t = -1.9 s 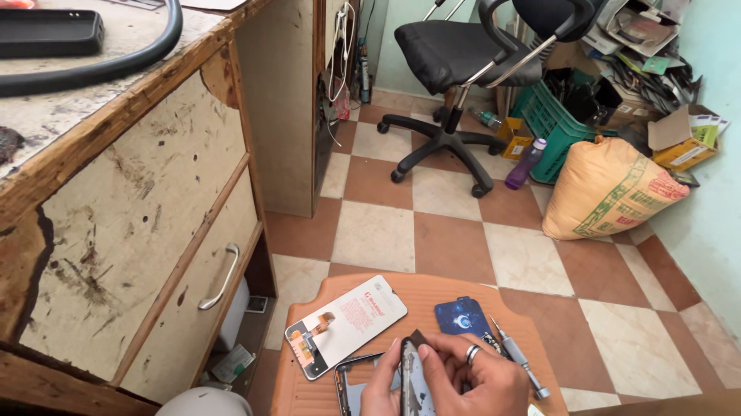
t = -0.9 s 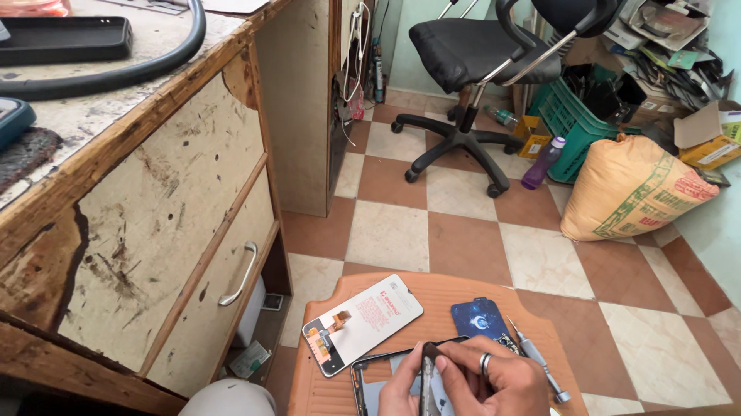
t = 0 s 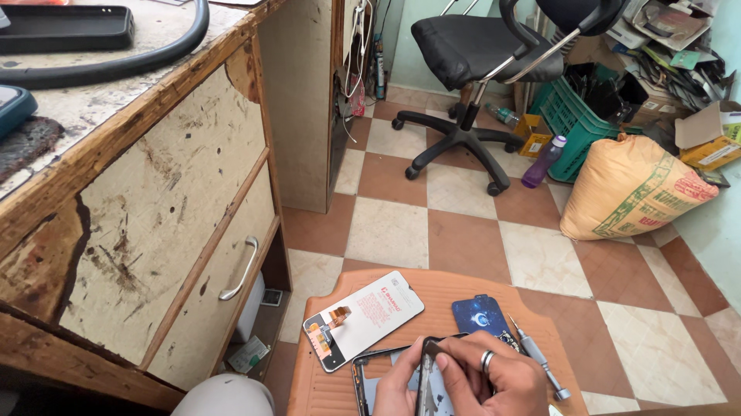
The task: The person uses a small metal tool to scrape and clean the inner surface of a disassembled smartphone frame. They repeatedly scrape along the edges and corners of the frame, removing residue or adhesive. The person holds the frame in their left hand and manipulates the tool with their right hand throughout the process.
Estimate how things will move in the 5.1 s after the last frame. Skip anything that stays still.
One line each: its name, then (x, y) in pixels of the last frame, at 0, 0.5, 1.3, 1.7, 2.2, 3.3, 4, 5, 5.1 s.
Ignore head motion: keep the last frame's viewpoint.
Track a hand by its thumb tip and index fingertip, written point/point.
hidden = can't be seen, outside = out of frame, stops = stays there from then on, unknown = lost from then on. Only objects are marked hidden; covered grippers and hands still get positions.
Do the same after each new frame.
small flat metal scraper blade: (432, 347) (435, 347) (431, 350) (430, 349) (430, 343) (427, 347) (423, 359) stops
left hand: (422, 360)/(427, 340) (419, 351)/(436, 340) (420, 357)/(428, 337) (418, 355)/(427, 338) (409, 345)/(431, 341) (409, 352)/(423, 338) (418, 365)/(415, 336) (415, 355)/(420, 333) (407, 350)/(418, 333)

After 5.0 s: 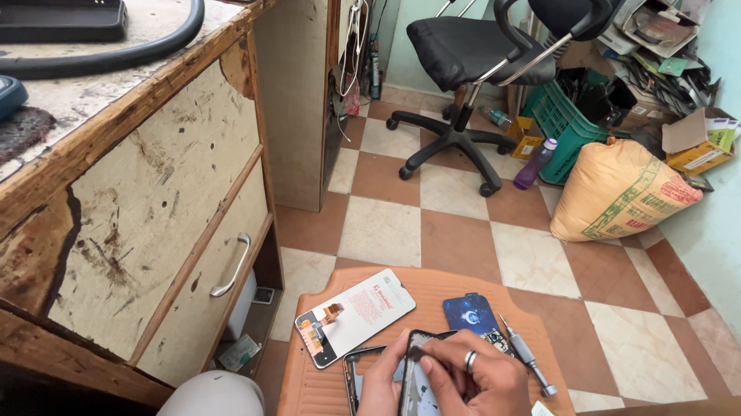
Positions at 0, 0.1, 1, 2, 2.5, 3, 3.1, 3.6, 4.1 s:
smartphone frame with grey inner plate: (420, 388) (419, 388) (423, 393) (430, 414) (431, 409) (426, 400) (426, 401) (421, 400) (420, 398)
left hand: (407, 354)/(413, 331) (399, 348)/(411, 332) (398, 341)/(418, 331) (405, 326)/(440, 352) (404, 325)/(436, 347) (403, 325)/(434, 345) (402, 325)/(433, 344) (401, 323)/(432, 344) (398, 320)/(432, 345)

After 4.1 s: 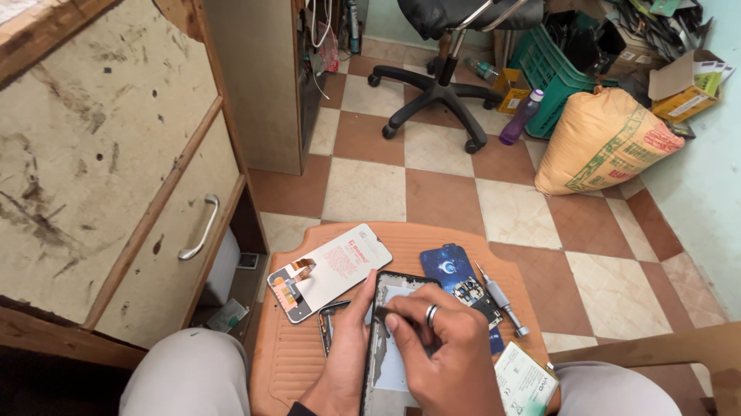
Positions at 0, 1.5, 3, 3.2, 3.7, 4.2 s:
small flat metal scraper blade: (381, 313) (373, 324) (370, 322) (368, 334) (370, 332) (373, 324)
left hand: (370, 276)/(405, 298) (362, 270)/(396, 278) (358, 265)/(391, 279) stops
right hand: (391, 317)/(390, 307) (385, 329)/(383, 317) (382, 331)/(383, 319) (381, 340)/(379, 328) (381, 338)/(379, 326) (384, 334)/(384, 322)

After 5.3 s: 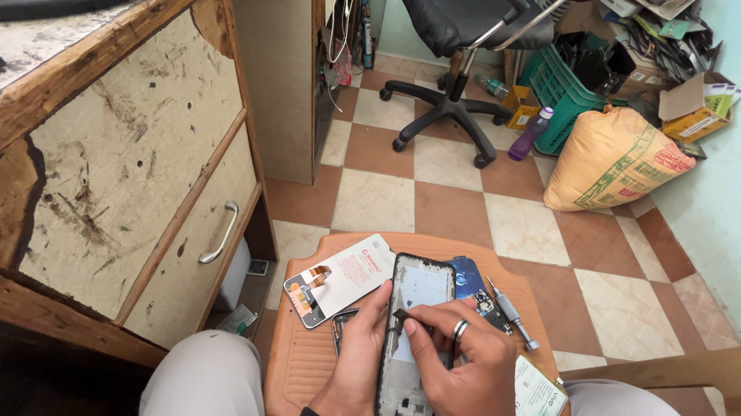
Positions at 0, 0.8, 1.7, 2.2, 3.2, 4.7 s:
smartphone frame with grey inner plate: (415, 337) (417, 334) (419, 336) (432, 342) (417, 340) (417, 342)
small flat metal scraper blade: (401, 315) (400, 318) (397, 327) (417, 310) (391, 341) (398, 329)
left hand: (382, 289)/(423, 288) (380, 296)/(413, 294) (383, 293)/(421, 290) (396, 303)/(426, 307) (382, 296)/(423, 292) (381, 298)/(420, 296)
right hand: (413, 323)/(417, 313) (411, 326)/(413, 315) (410, 333)/(410, 319) (427, 315)/(431, 307) (402, 346)/(402, 334) (408, 337)/(410, 330)

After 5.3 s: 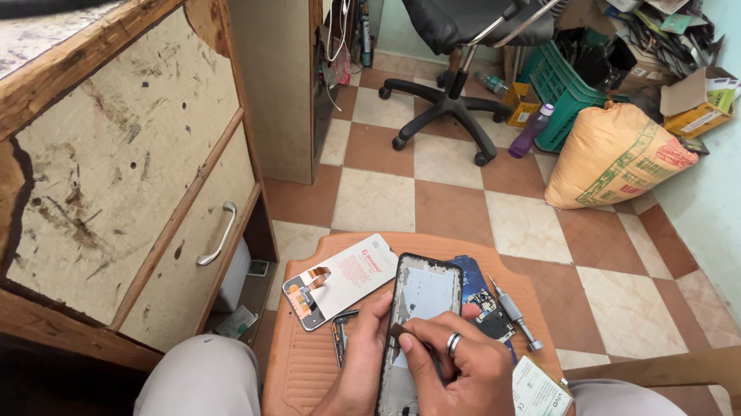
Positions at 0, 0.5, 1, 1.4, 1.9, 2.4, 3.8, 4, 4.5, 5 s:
small flat metal scraper blade: (396, 330) (396, 330) (388, 336) (398, 320) (381, 344) (384, 320) (385, 344) (391, 330) (381, 348) (392, 326)
right hand: (409, 338)/(412, 328) (409, 337)/(411, 328) (399, 345)/(400, 333) (406, 329)/(410, 315) (392, 351)/(391, 338) (397, 330)/(398, 318) (395, 344)/(397, 334) (404, 336)/(407, 325) (393, 352)/(391, 340) (405, 337)/(408, 326)

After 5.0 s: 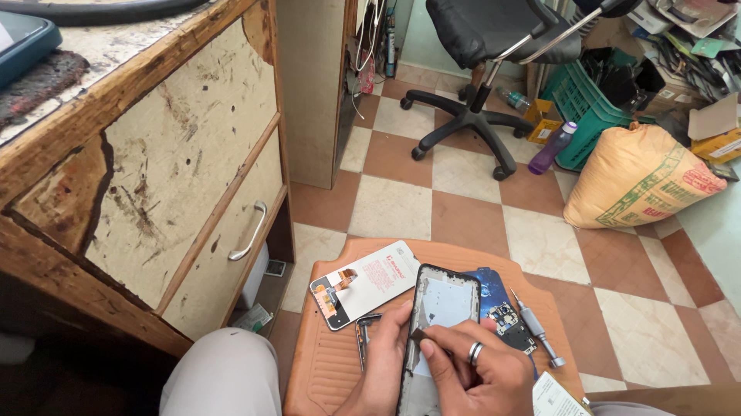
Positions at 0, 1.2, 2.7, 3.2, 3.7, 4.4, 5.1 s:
smartphone frame with grey inner plate: (440, 344) (453, 349) (458, 354) (461, 353) stops
small flat metal scraper blade: (418, 335) (448, 314) (440, 318) (452, 321) (453, 323) (454, 326) (458, 328)
left hand: (401, 307)/(441, 301) (412, 312)/(445, 313) (415, 320)/(447, 313) (413, 321)/(437, 315) (416, 322)/(439, 316) (423, 323)/(445, 319) (428, 323)/(488, 316)
right hand: (431, 346)/(433, 336) (455, 324)/(460, 306) (451, 321)/(453, 325) (474, 318)/(478, 320) (439, 333)/(440, 322) (471, 314)/(469, 316) (556, 305)/(540, 309)

